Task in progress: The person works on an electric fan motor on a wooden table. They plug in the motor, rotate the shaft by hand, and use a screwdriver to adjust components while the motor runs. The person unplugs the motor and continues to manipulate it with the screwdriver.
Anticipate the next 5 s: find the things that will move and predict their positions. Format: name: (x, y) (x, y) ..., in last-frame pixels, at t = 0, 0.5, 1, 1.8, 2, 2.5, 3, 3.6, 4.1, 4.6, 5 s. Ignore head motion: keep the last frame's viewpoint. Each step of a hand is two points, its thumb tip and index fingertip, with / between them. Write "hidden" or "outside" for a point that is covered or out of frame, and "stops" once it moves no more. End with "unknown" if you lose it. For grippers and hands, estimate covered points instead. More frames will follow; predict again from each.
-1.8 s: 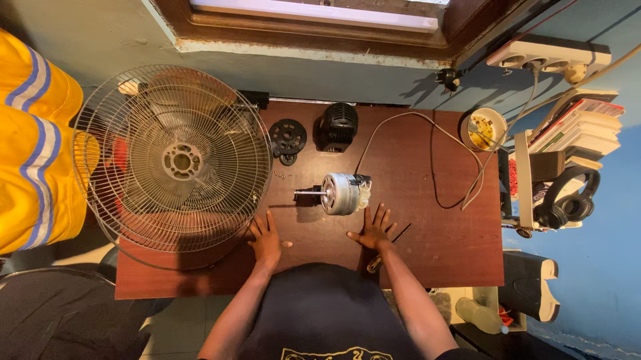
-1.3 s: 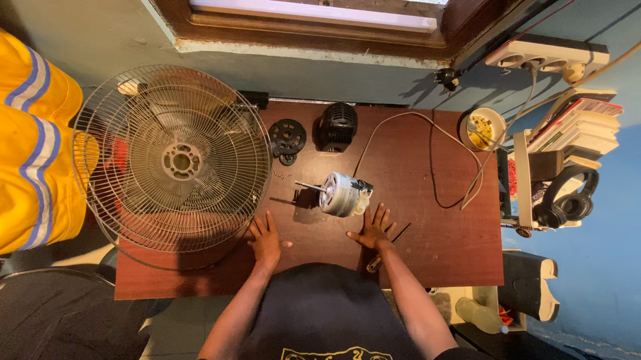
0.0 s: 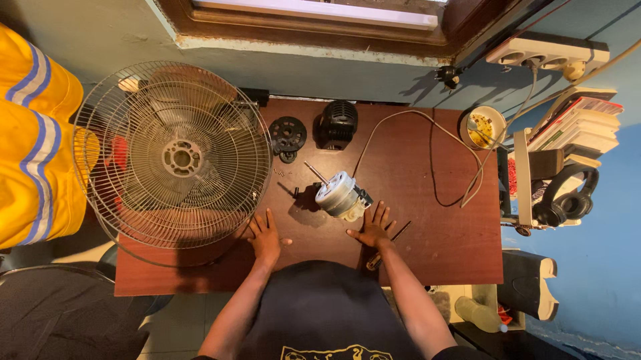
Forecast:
silver fan motor on black base: (340, 197) (340, 197) (340, 197) (345, 192) (346, 192) (333, 176) (331, 173) (320, 181) stops
left hand: (288, 237)/(267, 207) (291, 241)/(266, 209) (282, 233)/(267, 207) (334, 207)/(325, 178) (334, 207)/(323, 181) (337, 219)/(324, 193) (336, 216)/(322, 198) (337, 211)/(325, 206) (339, 220)/(328, 214) stops
right hand: (345, 233)/(368, 205) (345, 233)/(367, 206) (345, 233)/(367, 206) (329, 205)/(339, 180) (330, 207)/(339, 181) (338, 221)/(345, 194) (341, 223)/(343, 206) (337, 230)/(339, 215) (350, 186)/(348, 178) (343, 189)/(345, 185) (347, 197)/(350, 197)

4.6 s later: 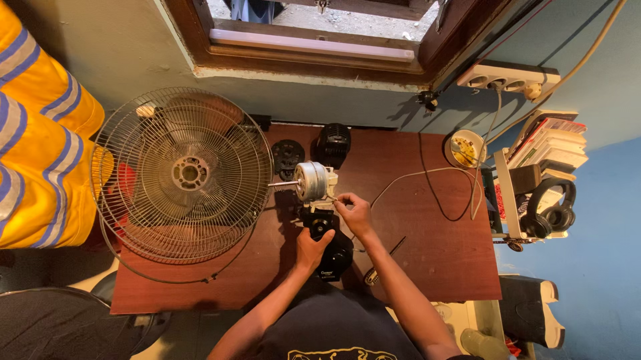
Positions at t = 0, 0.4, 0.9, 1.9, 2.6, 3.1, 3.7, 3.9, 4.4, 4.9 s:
right hand: (336, 202)/(338, 200) (340, 208)/(343, 208) (336, 208)/(336, 202) (332, 212)/(334, 214) (323, 221)/(319, 218) (318, 223)/(318, 215) (325, 218)/(326, 215) (321, 217)/(324, 213) (316, 223)/(320, 218) (321, 218)/(327, 205)

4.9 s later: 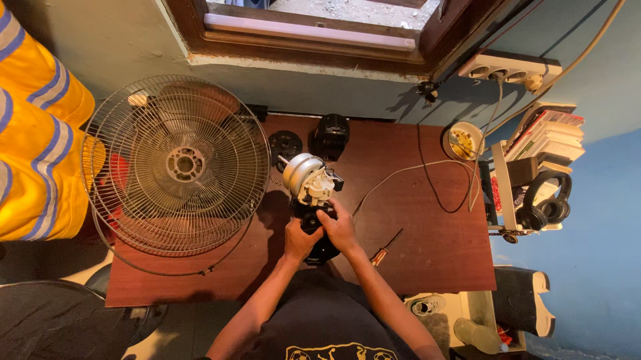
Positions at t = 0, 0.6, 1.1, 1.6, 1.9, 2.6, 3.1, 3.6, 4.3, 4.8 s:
silver fan motor on black base: (311, 193) (320, 186) (335, 185) (335, 184) (340, 182) (339, 181) (335, 182) stops
left hand: (323, 225)/(313, 214) (301, 213)/(305, 213) (320, 209)/(323, 200) (322, 210)/(326, 202) (325, 210)/(323, 206) (324, 207)/(327, 207) (326, 211)/(331, 203) (322, 208)/(324, 204) stops
right hand: (320, 212)/(326, 198) (309, 232)/(320, 212) (325, 224)/(337, 206) (330, 225)/(344, 205) stops

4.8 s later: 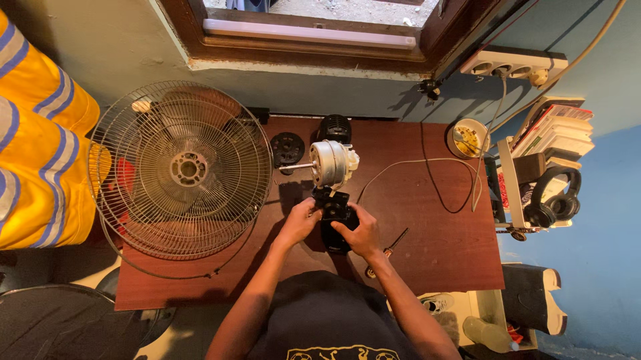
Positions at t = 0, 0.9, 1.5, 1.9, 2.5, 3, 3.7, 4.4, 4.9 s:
left hand: (322, 211)/(324, 207) (319, 216)/(321, 209) (326, 211)/(321, 194) (328, 210)/(320, 196) (331, 209)/(321, 194) (332, 203)/(327, 206) (329, 201)/(326, 206) (330, 202)/(326, 209) (332, 206)/(325, 206)

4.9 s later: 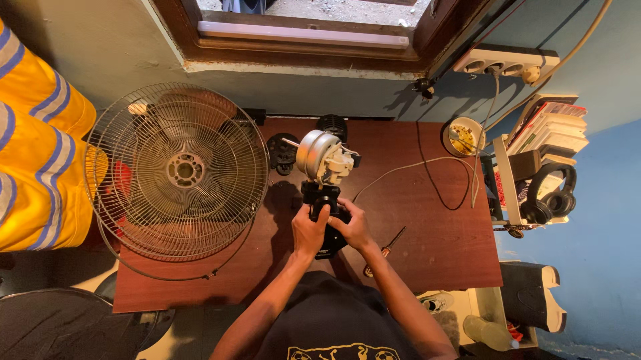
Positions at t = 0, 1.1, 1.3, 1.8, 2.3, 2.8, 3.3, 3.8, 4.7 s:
silver fan motor on black base: (324, 175) (325, 175) (325, 176) (323, 174) (320, 173) (319, 173) (317, 173) (318, 174) (315, 198)
left hand: (328, 206)/(322, 206) (326, 207)/(319, 208) (327, 207)/(319, 210) (326, 207)/(318, 213) (325, 207)/(318, 211) (324, 207)/(316, 213) (324, 208)/(316, 213) (324, 209)/(315, 213) (327, 231)/(322, 220)
right hand: (327, 219)/(332, 201) (325, 219)/(330, 200) (325, 219)/(330, 200) (325, 219)/(330, 199) (325, 219)/(329, 200) (325, 219)/(329, 200) (324, 220)/(329, 200) (324, 221)/(332, 197) (322, 234)/(326, 205)

